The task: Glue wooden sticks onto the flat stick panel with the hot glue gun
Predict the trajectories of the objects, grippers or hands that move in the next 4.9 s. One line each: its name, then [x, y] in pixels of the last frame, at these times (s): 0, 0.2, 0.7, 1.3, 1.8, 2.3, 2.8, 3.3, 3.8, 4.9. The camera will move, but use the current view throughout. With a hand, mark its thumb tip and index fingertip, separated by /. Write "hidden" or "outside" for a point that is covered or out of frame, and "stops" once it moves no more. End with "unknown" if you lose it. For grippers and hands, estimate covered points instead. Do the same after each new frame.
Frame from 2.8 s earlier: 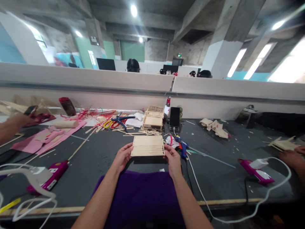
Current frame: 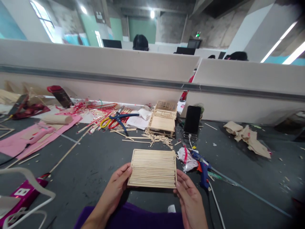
flat wooden stick panel: [153, 169] [153, 169] [153, 171] [154, 174] [157, 172] [161, 161] [157, 161] [154, 161] [150, 159] [150, 160]
thin wooden stick: [152, 186] [152, 186] [155, 189] [157, 192] [162, 189] [165, 175] [161, 174] [157, 176] [162, 183] [172, 178]
left hand: [135, 169]/[139, 163] [135, 169]/[139, 163] [137, 171]/[142, 164] [138, 173]/[143, 167] [141, 174]/[147, 168] [150, 166]/[154, 160] [147, 164]/[151, 158] [144, 164]/[148, 157] [142, 163]/[144, 156] [142, 164]/[144, 158]
right hand: [176, 180]/[176, 171] [176, 180]/[176, 171] [181, 178]/[176, 169] [172, 181]/[171, 174] [157, 191]/[156, 195] [158, 175]/[158, 181] [154, 174]/[154, 180] [165, 170]/[164, 175] [166, 170]/[167, 179] [176, 166]/[176, 168]

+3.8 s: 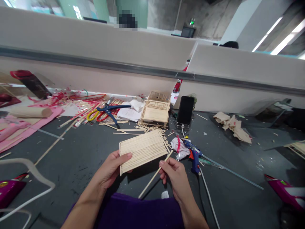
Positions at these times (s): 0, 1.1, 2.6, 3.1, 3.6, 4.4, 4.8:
flat wooden stick panel: [142, 151] [143, 151] [110, 131] [143, 146] [123, 132] [141, 146] [143, 146]
thin wooden stick: [156, 174] [165, 167] [144, 128] hidden hidden hidden hidden
thin wooden stick: hidden hidden hidden hidden [135, 143] [150, 158] [149, 157]
left hand: [134, 155]/[137, 149] [134, 157]/[137, 150] [107, 145]/[108, 140] [127, 156]/[131, 154] [114, 146]/[115, 140] [134, 153]/[136, 146] [135, 155]/[137, 147]
right hand: [160, 161]/[161, 169] [169, 156]/[169, 158] [144, 129]/[146, 131] [119, 132]/[121, 132] [142, 127]/[143, 128] [163, 141]/[165, 143] [163, 141]/[165, 142]

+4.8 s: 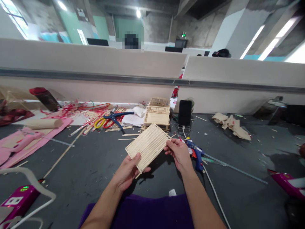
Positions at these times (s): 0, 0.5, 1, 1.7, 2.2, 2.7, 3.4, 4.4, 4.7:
left hand: [142, 155]/[143, 148] [142, 155]/[143, 148] [140, 155]/[142, 150] [138, 157]/[137, 150] [138, 157]/[137, 149] [139, 157]/[138, 149] [141, 161]/[138, 149] [143, 162]/[138, 153] [143, 163]/[139, 153]
right hand: [167, 141]/[169, 142] [167, 141]/[169, 143] [165, 145]/[167, 147] [167, 149]/[169, 152] [167, 150]/[169, 151] [167, 149]/[170, 152] [166, 150]/[170, 150] [169, 149]/[172, 151] [169, 149]/[173, 150]

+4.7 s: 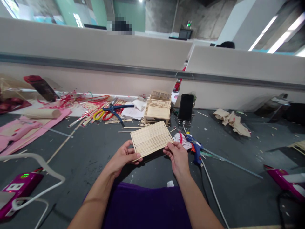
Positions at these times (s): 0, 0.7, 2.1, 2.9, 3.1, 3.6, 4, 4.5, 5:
flat wooden stick panel: [152, 139] [152, 140] [143, 133] [149, 137] [150, 138] [152, 139] stops
thin wooden stick: [153, 151] [154, 151] [137, 144] [160, 147] [157, 151] [157, 153] stops
left hand: [142, 155]/[138, 146] [141, 154]/[140, 146] [142, 151]/[138, 139] [145, 154]/[143, 140] [145, 155]/[144, 140] [147, 156]/[145, 140] [147, 156]/[145, 141] [148, 157]/[146, 142] [149, 159]/[148, 143]
right hand: [168, 142]/[172, 144] [168, 142]/[172, 143] [149, 160]/[145, 157] [153, 150]/[154, 150] [167, 142]/[166, 145] stops

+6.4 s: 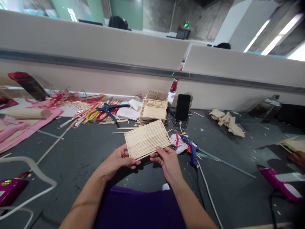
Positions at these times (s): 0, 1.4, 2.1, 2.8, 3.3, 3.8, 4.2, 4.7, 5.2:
thin wooden stick: [150, 153] [148, 152] [147, 150] [143, 149] stops
left hand: [138, 160]/[140, 147] [136, 150]/[138, 144] [141, 148]/[142, 144] [137, 146]/[138, 144] stops

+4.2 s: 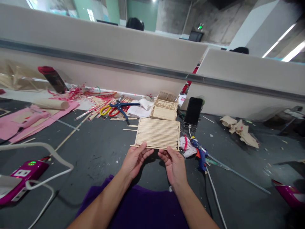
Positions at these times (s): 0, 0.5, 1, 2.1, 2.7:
flat wooden stick panel: [158, 134] [158, 134] [158, 134] [150, 139] [134, 123]
thin wooden stick: [154, 148] [154, 148] [155, 148] [160, 168] [161, 166]
left hand: [148, 143]/[150, 141] [147, 143]/[149, 141] [147, 144]/[149, 141] [140, 148]/[141, 145] [135, 141]/[135, 136]
right hand: [168, 147]/[167, 150] [167, 147]/[167, 149] [167, 147]/[166, 149] [170, 147]/[168, 150] [170, 150]/[172, 161]

